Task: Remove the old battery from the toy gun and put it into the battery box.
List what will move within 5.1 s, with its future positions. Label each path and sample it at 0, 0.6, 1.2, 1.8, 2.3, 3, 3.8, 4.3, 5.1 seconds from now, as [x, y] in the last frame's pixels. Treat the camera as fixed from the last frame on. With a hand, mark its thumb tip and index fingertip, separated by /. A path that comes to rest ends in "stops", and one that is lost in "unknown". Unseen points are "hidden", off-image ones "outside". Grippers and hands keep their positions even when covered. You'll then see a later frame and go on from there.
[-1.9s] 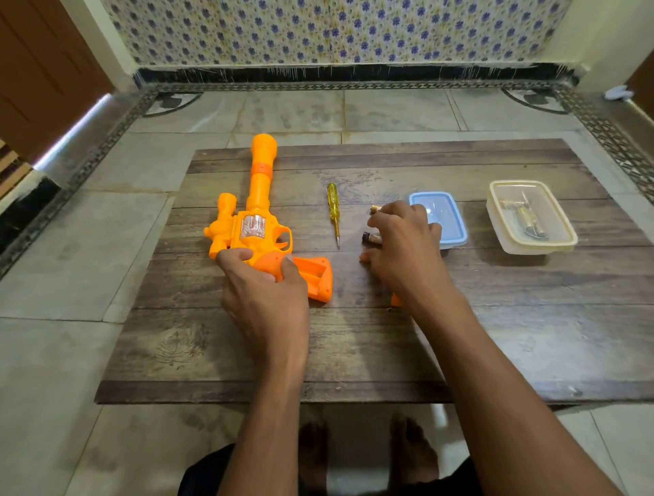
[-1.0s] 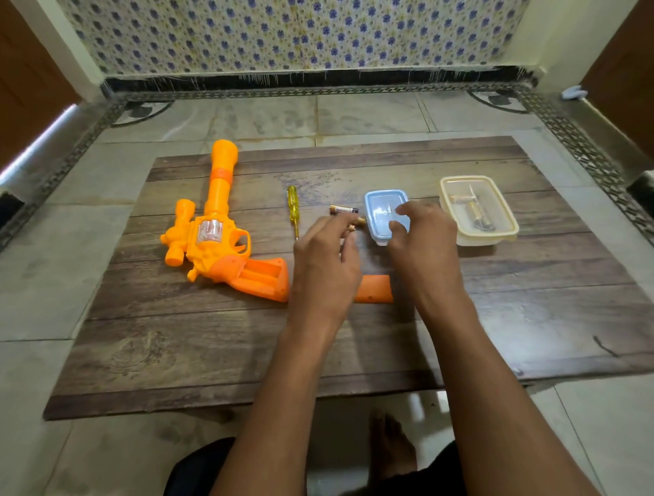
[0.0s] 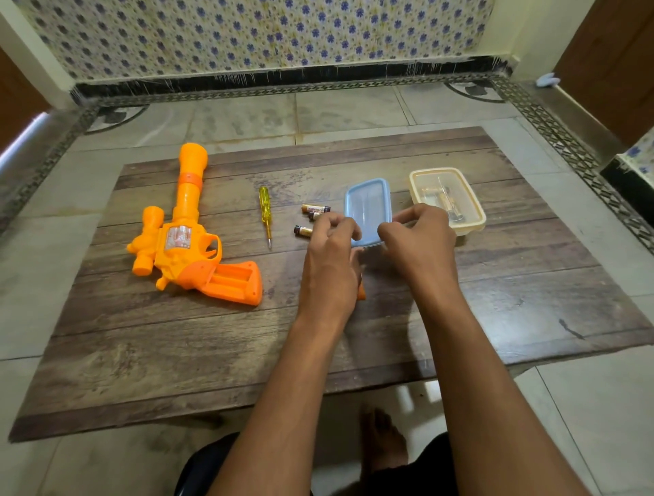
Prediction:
small blue lid: [368, 211] [362, 202] [374, 206] [371, 202] [368, 198] [322, 194] [321, 177] stops
bunch of AA batteries: [312, 218] [312, 218] [312, 218] [312, 218] [312, 218] [312, 218] [312, 218] [312, 218] [330, 227]
left hand: [349, 255]/[359, 235] [349, 227]/[349, 219] [355, 224]/[356, 218] [346, 217]/[350, 210] [362, 203]/[363, 204] [296, 175]/[301, 172] [298, 181]/[297, 162] [311, 240]/[339, 204] [328, 226]/[322, 212]
right hand: [384, 231]/[387, 227] [376, 241]/[383, 205] [353, 229]/[387, 214] [352, 231]/[383, 216] [358, 225]/[382, 227] [353, 234]/[389, 215] [360, 223]/[388, 197] [359, 228]/[391, 199] [348, 249]/[381, 237]

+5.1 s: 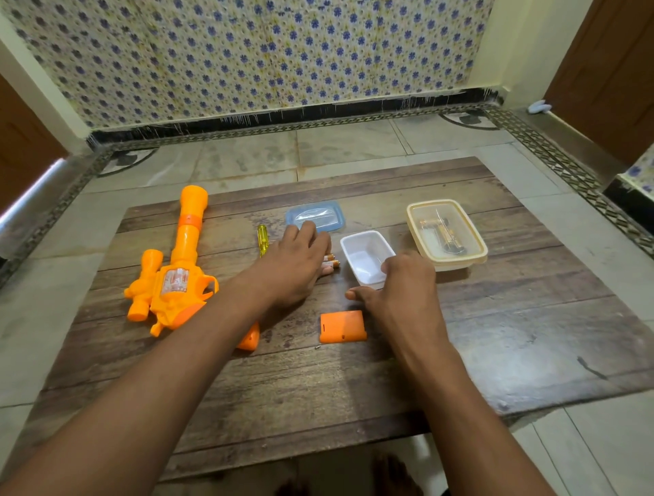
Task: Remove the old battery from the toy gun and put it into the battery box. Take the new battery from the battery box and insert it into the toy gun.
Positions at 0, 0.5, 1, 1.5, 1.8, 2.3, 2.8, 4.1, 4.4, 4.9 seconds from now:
small blue lid: [315, 217] [315, 217] [315, 217] [315, 217] [315, 217] [315, 217] [315, 217] [315, 217] [329, 226] [331, 192]
bunch of AA batteries: [329, 264] [339, 257] [339, 223] [378, 253] [372, 259] [370, 263] [362, 254] stops
left hand: [327, 262]/[321, 248] [340, 259]/[327, 247] [342, 230]/[332, 233] [364, 248]/[372, 242] [349, 239]/[365, 228] [345, 245]/[364, 241] [372, 236]/[377, 227] [303, 234]/[310, 222] [304, 235]/[302, 234] [309, 202]/[316, 209]
right hand: [347, 286]/[381, 273] [358, 288]/[387, 273] [375, 280]/[383, 274] [375, 278]/[383, 269] [375, 278]/[383, 273] [379, 278]/[384, 272] [378, 277]/[384, 272] [379, 283]/[380, 274] [374, 281]/[378, 271] [370, 264]/[377, 241]

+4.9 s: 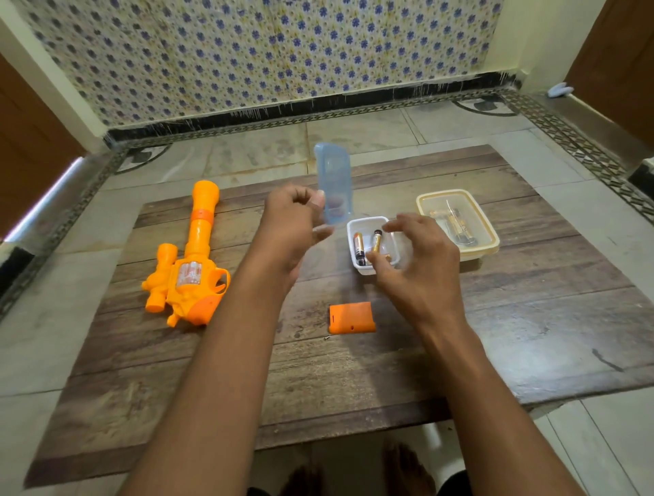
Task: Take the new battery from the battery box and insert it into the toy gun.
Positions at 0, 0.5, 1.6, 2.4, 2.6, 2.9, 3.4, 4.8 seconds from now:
small blue lid: [334, 184] [368, 221] [369, 233] [364, 236] [365, 236] [369, 234] [381, 233] [369, 231]
small white plastic box: [371, 243] [372, 258] [370, 249] [367, 247] [368, 247] [371, 244] [380, 244] [374, 243]
translucent yellowish lid: [459, 219] [459, 219] [459, 219] [459, 219] [459, 219] [459, 219] [453, 218] [253, 234]
large white plastic box: [460, 229] [460, 229] [460, 229] [460, 229] [460, 229] [460, 229] [453, 228] [260, 247]
bunch of AA batteries: [367, 246] [367, 246] [367, 246] [367, 246] [367, 246] [370, 236] [377, 234] [346, 236]
bunch of AA batteries: [456, 225] [456, 225] [456, 225] [456, 225] [456, 225] [456, 225] [452, 223] [267, 239]
left hand: [317, 195]/[324, 202] [345, 222]/[347, 227] [359, 238]/[351, 211] [372, 254]/[352, 213] [374, 261]/[351, 215] [377, 260]/[351, 211] [382, 243]/[361, 204] [245, 230]/[289, 232]
right hand: [378, 256]/[385, 233] [388, 223]/[399, 205] [389, 241]/[382, 233] [381, 245]/[381, 222] [383, 247]/[379, 232] [399, 239]/[392, 228] [429, 258]/[449, 222] [264, 263]/[274, 252]

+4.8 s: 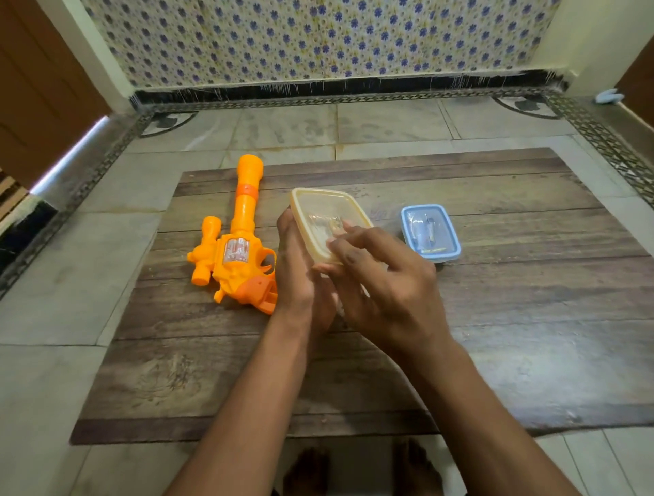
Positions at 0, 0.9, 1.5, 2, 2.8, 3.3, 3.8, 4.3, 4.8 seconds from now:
translucent yellowish lid: [330, 220] [330, 215] [347, 211] [430, 176] [507, 225] [556, 237] stops
large white plastic box: [326, 233] [329, 232] [337, 247] [340, 238] [389, 234] [389, 231] [390, 245] [406, 237] [387, 216]
bunch of AA batteries: [329, 225] [337, 220] [348, 245] [349, 239] [391, 233] [385, 231] [390, 242] [395, 252] [400, 261]
left hand: [308, 212]/[350, 220] [314, 210]/[348, 208] [311, 209]/[349, 215] [321, 214]/[358, 212] [358, 207]/[392, 204] [358, 195]/[376, 200] [394, 204]/[386, 202] [415, 194]/[399, 180] [377, 180]/[375, 171]
right hand: [338, 251]/[342, 240] [365, 244]/[359, 225] [386, 227]/[383, 215] [470, 194]/[455, 208] [508, 227]/[530, 228] [490, 233]/[488, 227] [390, 247]/[374, 239] [382, 245]/[369, 232] [384, 244]/[372, 233]

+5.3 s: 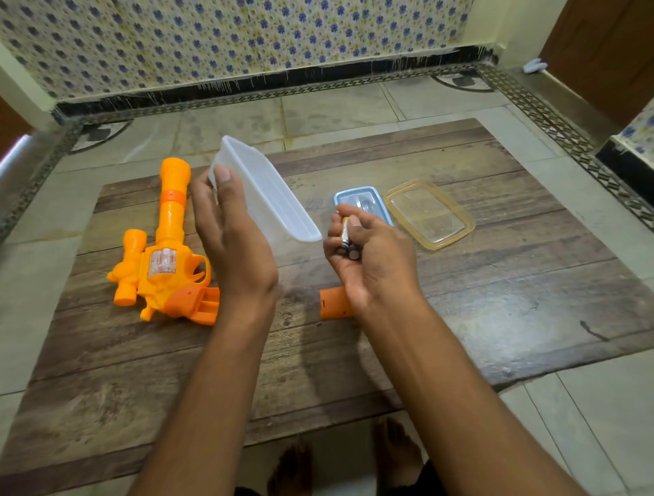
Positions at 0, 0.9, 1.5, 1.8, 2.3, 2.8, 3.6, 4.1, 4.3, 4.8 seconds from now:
orange toy gun: [167, 264] [167, 264] [167, 264] [167, 264] [167, 264] [167, 264] [172, 254] [165, 245] stops
large white plastic box: [266, 192] [342, 204] [441, 266] [454, 263] stops
bunch of AA batteries: [347, 239] hidden hidden hidden hidden hidden hidden [272, 262] stops
left hand: [225, 169]/[245, 178] [357, 216]/[329, 179] [415, 259]/[416, 221] [426, 258]/[410, 230] [402, 229]/[394, 219] [222, 246]/[229, 245] [209, 274]/[138, 296] [197, 266]/[175, 268] stops
right hand: [340, 228]/[331, 213] [431, 235]/[433, 238] [481, 230]/[476, 233] [491, 218]/[482, 228] [489, 199]/[464, 192] [303, 240]/[293, 243] [249, 276]/[238, 278] [267, 244]/[245, 245] [271, 251]/[250, 250] [268, 249]/[251, 255]

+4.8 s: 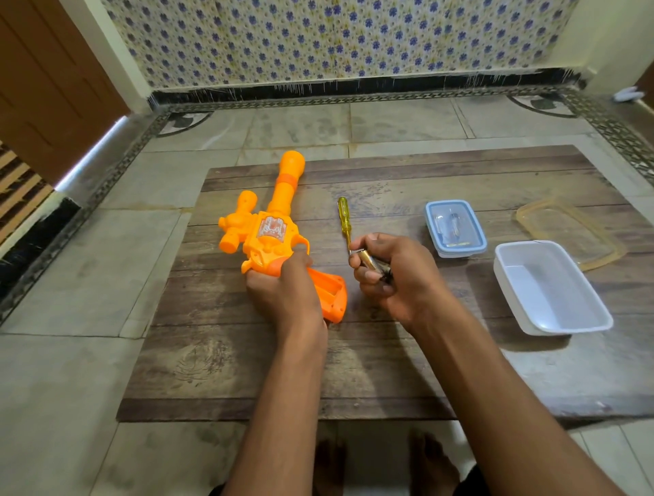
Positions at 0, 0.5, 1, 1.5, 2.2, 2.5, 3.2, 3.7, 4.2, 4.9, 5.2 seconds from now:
bunch of AA batteries: [373, 263] [363, 248] [344, 247] [344, 244] [346, 254] [345, 263] [337, 267] hidden hidden [349, 235] hidden
left hand: [306, 252]/[283, 250] [305, 251]/[285, 250] [306, 249]/[291, 249] [299, 249]/[286, 246] [283, 246]/[284, 245] [275, 243]/[280, 242] [271, 241]/[276, 239] [269, 242]/[278, 246] [271, 243]/[278, 242] [269, 244]/[275, 251] [269, 244]/[275, 250]
right hand: [367, 246]/[354, 249] [350, 236]/[334, 235] [324, 243]/[316, 242] [320, 241]/[317, 242] [317, 251]/[319, 251] [315, 262]/[316, 259] [313, 265]/[307, 256] [313, 262]/[307, 262] [316, 271]/[312, 272] [339, 239]/[326, 224] [335, 232]/[339, 241]

